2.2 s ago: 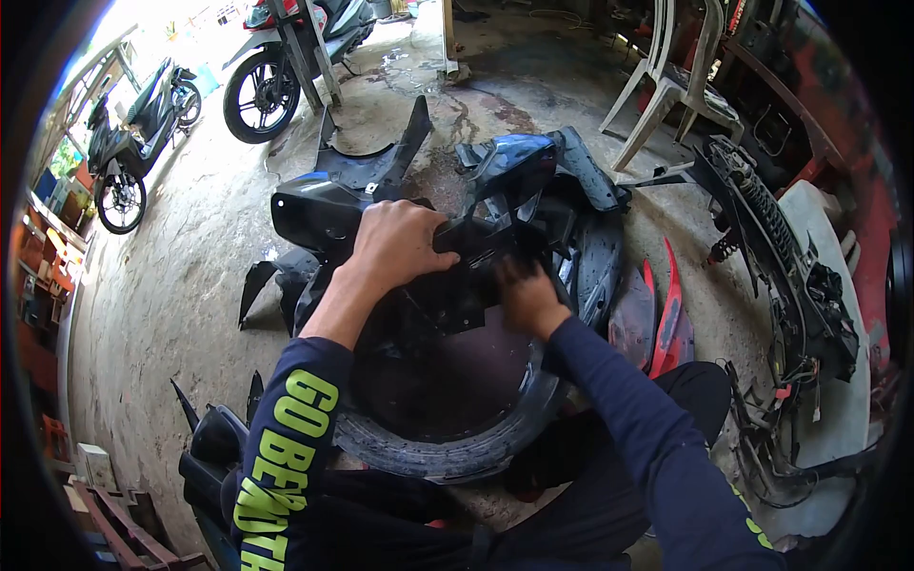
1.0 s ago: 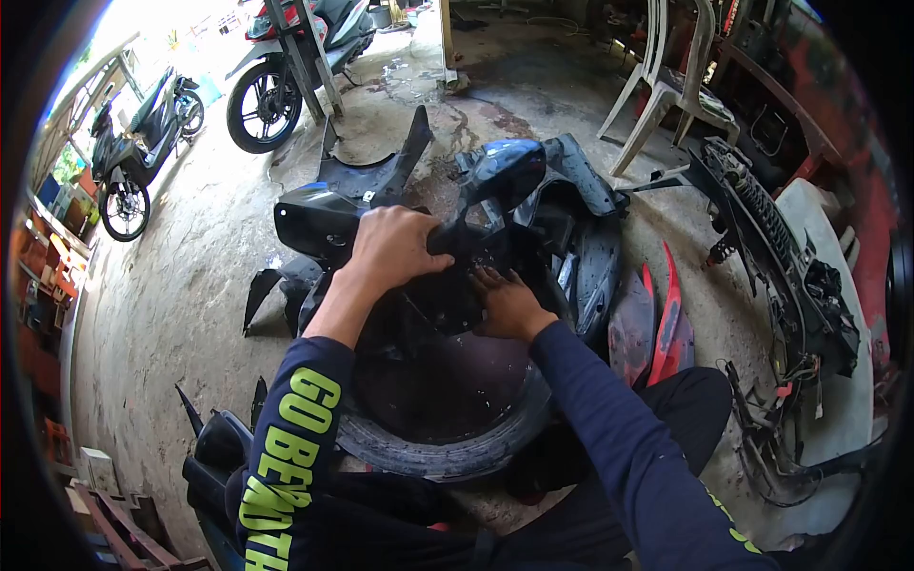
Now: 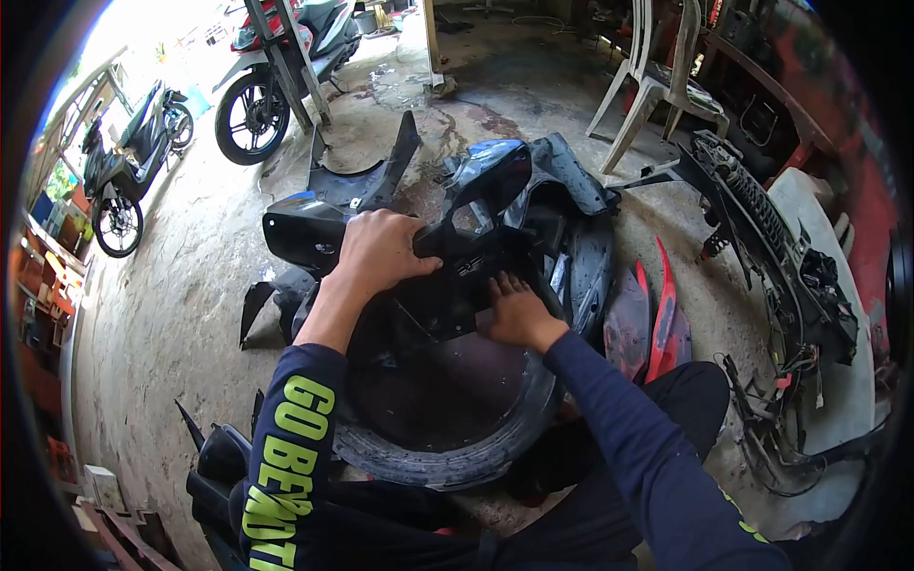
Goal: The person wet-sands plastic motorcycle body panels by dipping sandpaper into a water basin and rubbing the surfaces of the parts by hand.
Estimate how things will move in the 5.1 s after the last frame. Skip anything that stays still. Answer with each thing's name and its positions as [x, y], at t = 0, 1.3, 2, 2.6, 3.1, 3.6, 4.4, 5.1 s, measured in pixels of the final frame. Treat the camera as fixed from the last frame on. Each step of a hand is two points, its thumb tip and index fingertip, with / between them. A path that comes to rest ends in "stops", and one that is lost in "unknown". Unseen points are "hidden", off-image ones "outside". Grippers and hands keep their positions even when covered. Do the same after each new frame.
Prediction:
small dark sandpaper sheet: [501, 278] [494, 245] [514, 220] [526, 238] [522, 238] [508, 234] [515, 239] [511, 229]
right hand: [491, 317]/[495, 274] [478, 268]/[488, 248] [502, 252]/[504, 237] [521, 283]/[516, 263] [506, 265]/[505, 251] [491, 268]/[494, 251] [498, 272]/[497, 256] [496, 261]/[497, 243]

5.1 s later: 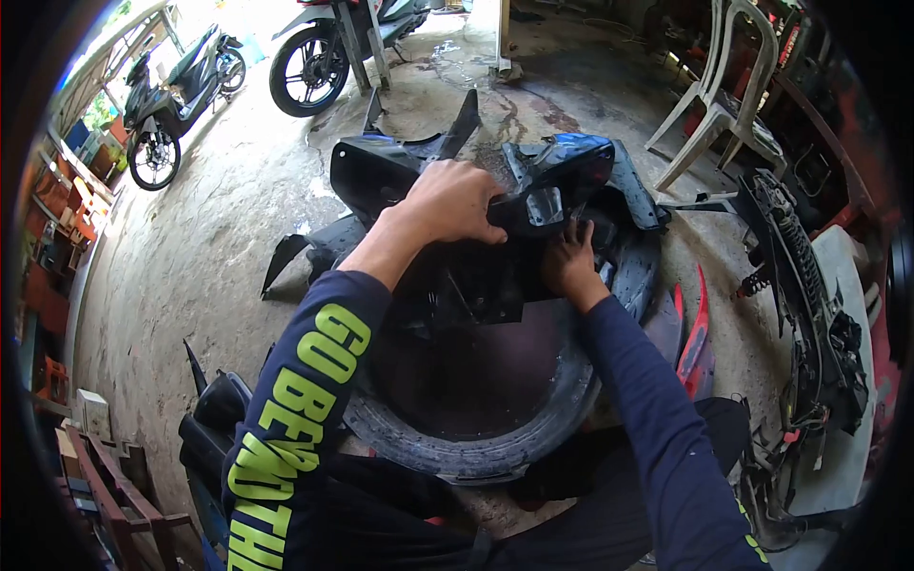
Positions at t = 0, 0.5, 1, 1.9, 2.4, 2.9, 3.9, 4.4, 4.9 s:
black and blue plastic motorcycle leg-shield panel: [478, 243] [482, 239] [480, 233] [483, 233] [467, 225] [460, 227] [461, 239] [485, 251] [510, 241]
small dark sandpaper sheet: [568, 227] [545, 276] [545, 270] [563, 268] [565, 264] [537, 263] [509, 330] [459, 349] [449, 321]
left hand: [499, 235]/[482, 206] [505, 228]/[485, 200] [506, 220]/[486, 192] [513, 220]/[495, 182] [369, 238]/[318, 210] [392, 266]/[395, 272] [429, 328]/[428, 328] [440, 333]/[443, 326] [421, 300]/[424, 297]
right hand: [548, 257]/[552, 238] [546, 287]/[542, 262] [549, 289]/[541, 263] [571, 280]/[554, 259] [573, 276]/[555, 257] [548, 274]/[533, 248] [501, 335]/[503, 329] [457, 345]/[451, 334] [460, 328]/[453, 309]

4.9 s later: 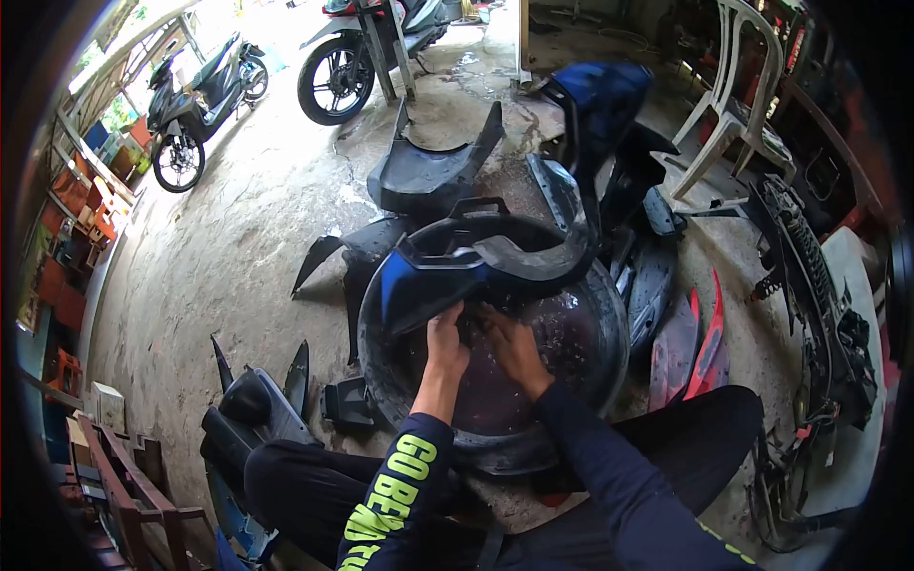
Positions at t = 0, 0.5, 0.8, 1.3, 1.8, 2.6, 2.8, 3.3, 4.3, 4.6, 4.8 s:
black and blue plastic motorcycle leg-shield panel: [540, 243] [533, 233] [528, 232] [520, 223] [506, 212] [532, 222] [510, 229] [524, 235] [485, 228] [491, 229] [518, 228]
small dark sandpaper sheet: [484, 315] [488, 295] [493, 293] [481, 293] [481, 294] [469, 288] [462, 317] [460, 296] [479, 326] [496, 341] [492, 335]
left hand: [457, 296]/[460, 293] [442, 284]/[446, 277] [449, 283]/[458, 279] [461, 290]/[471, 290] [454, 291]/[465, 290] [455, 289]/[469, 294] [439, 284]/[451, 288] [448, 281]/[455, 288] [462, 307]/[497, 311] [455, 308]/[500, 305] [443, 299]/[471, 293]
right hand: [494, 321]/[488, 305] [483, 307]/[475, 291] [496, 300]/[487, 287] [487, 297]/[475, 288] [486, 294]/[473, 283] [477, 287]/[465, 278] [471, 310]/[461, 298] [467, 301]/[458, 290] [491, 323]/[476, 304] [511, 326]/[495, 319] [503, 333]/[491, 328]

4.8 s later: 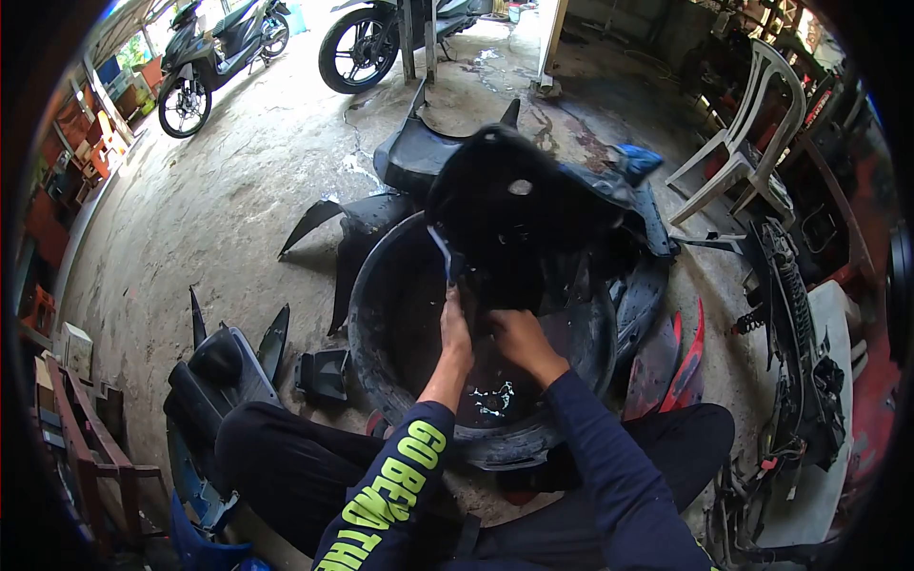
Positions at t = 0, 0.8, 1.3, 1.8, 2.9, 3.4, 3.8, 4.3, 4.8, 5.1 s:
black and blue plastic motorcycle leg-shield panel: [528, 223] [539, 227] [545, 229] [544, 226] [550, 225] [542, 217] [537, 215] [532, 213] [533, 222] [539, 234]
small dark sandpaper sheet: [487, 324] [468, 296] [468, 284] [467, 288] [482, 307] [471, 297] [471, 302] [482, 333] hidden hidden
left hand: [443, 280]/[469, 279] [444, 275]/[465, 273] [444, 276]/[466, 272] [441, 267]/[460, 267] [445, 258]/[461, 273] [444, 252]/[466, 274] [439, 255]/[465, 263] [426, 250]/[446, 265] [446, 267]/[430, 260] [465, 291]/[464, 296]
right hand: [499, 323]/[487, 316] [465, 309]/[460, 289] [466, 303]/[460, 273] [469, 301]/[464, 270] [485, 315]/[472, 301] [472, 309]/[463, 304] [472, 306]/[467, 306] [496, 338]/[481, 323] [517, 360]/[513, 358] [505, 352]/[507, 345]

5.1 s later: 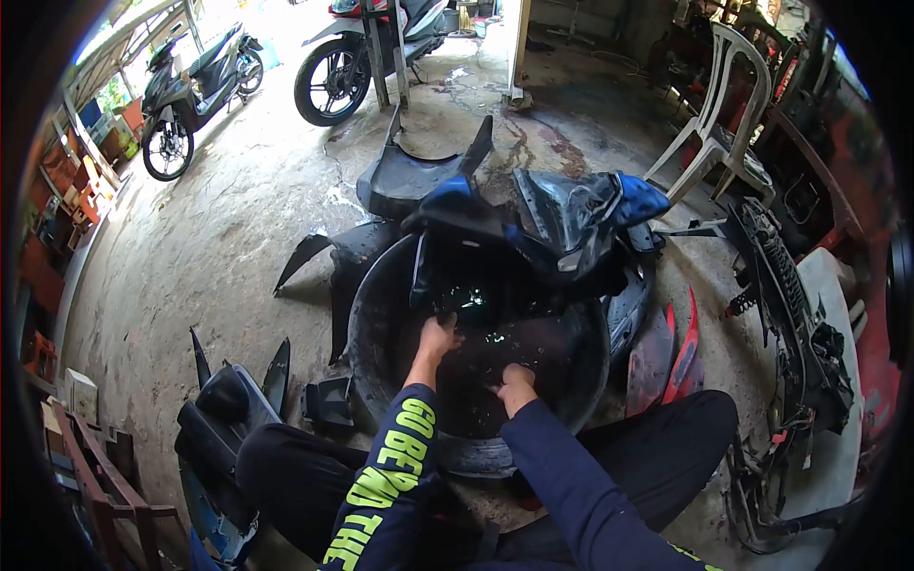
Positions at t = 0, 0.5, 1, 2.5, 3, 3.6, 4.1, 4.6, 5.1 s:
black and blue plastic motorcycle leg-shield panel: [521, 246] [521, 249] [519, 246] [492, 219] [477, 227] [487, 221] [487, 210] stops
small dark sandpaper sheet: hidden hidden hidden [547, 324] [544, 278] [541, 278] [551, 317] [554, 288] [552, 283]
left hand: [457, 309]/[456, 314] [451, 312]/[442, 300] [450, 312]/[447, 304] [407, 291]/[409, 284] [404, 297]/[391, 280] [408, 296]/[411, 287] [417, 297]/[419, 296] [408, 291]/[410, 291] [401, 283]/[404, 285]
right hand: [503, 363]/[503, 357] [509, 365]/[507, 362] [492, 355]/[494, 351] [554, 302]/[549, 301] [560, 254]/[551, 253] [559, 257]/[546, 252] [545, 289]/[547, 300] [553, 256]/[547, 261] [553, 252]/[549, 256]

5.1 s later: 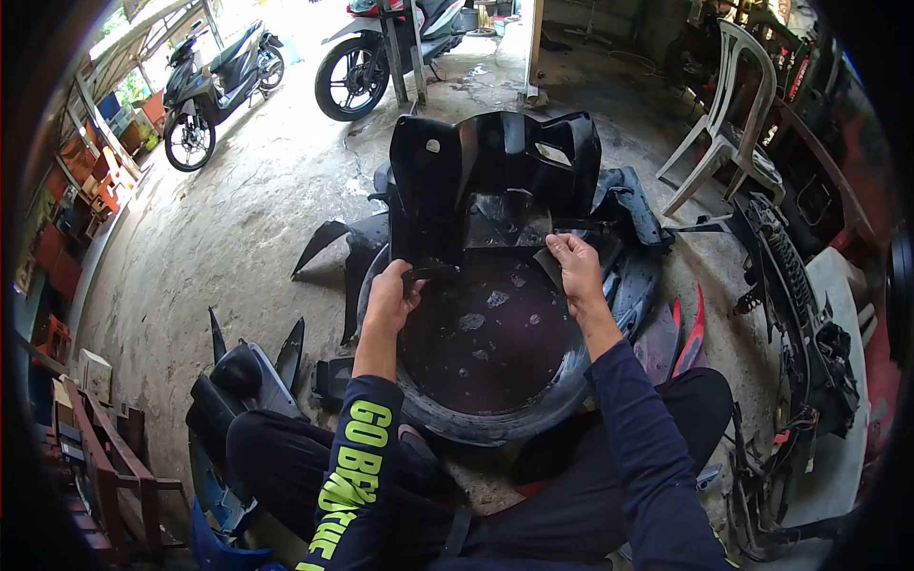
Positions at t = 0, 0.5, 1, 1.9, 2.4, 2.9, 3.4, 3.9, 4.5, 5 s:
small dark sandpaper sheet: [548, 264] [539, 266] [525, 271] [512, 243] [496, 217] [500, 215] [497, 220] [496, 226] [494, 234] [489, 237]
left hand: [408, 261]/[410, 263] [385, 255]/[401, 262] [481, 254]/[483, 257] [501, 259]/[504, 265] [500, 258]/[507, 263] [500, 257]/[505, 261] [500, 263]/[507, 269] stops
right hand: [549, 234]/[545, 238] [536, 255]/[535, 260] [520, 281]/[522, 285] [509, 242]/[514, 239] [490, 217]/[501, 214] [497, 214]/[507, 212] [494, 220]/[506, 220] [491, 225]/[503, 224] [490, 232]/[500, 229] [486, 236]/[496, 234]

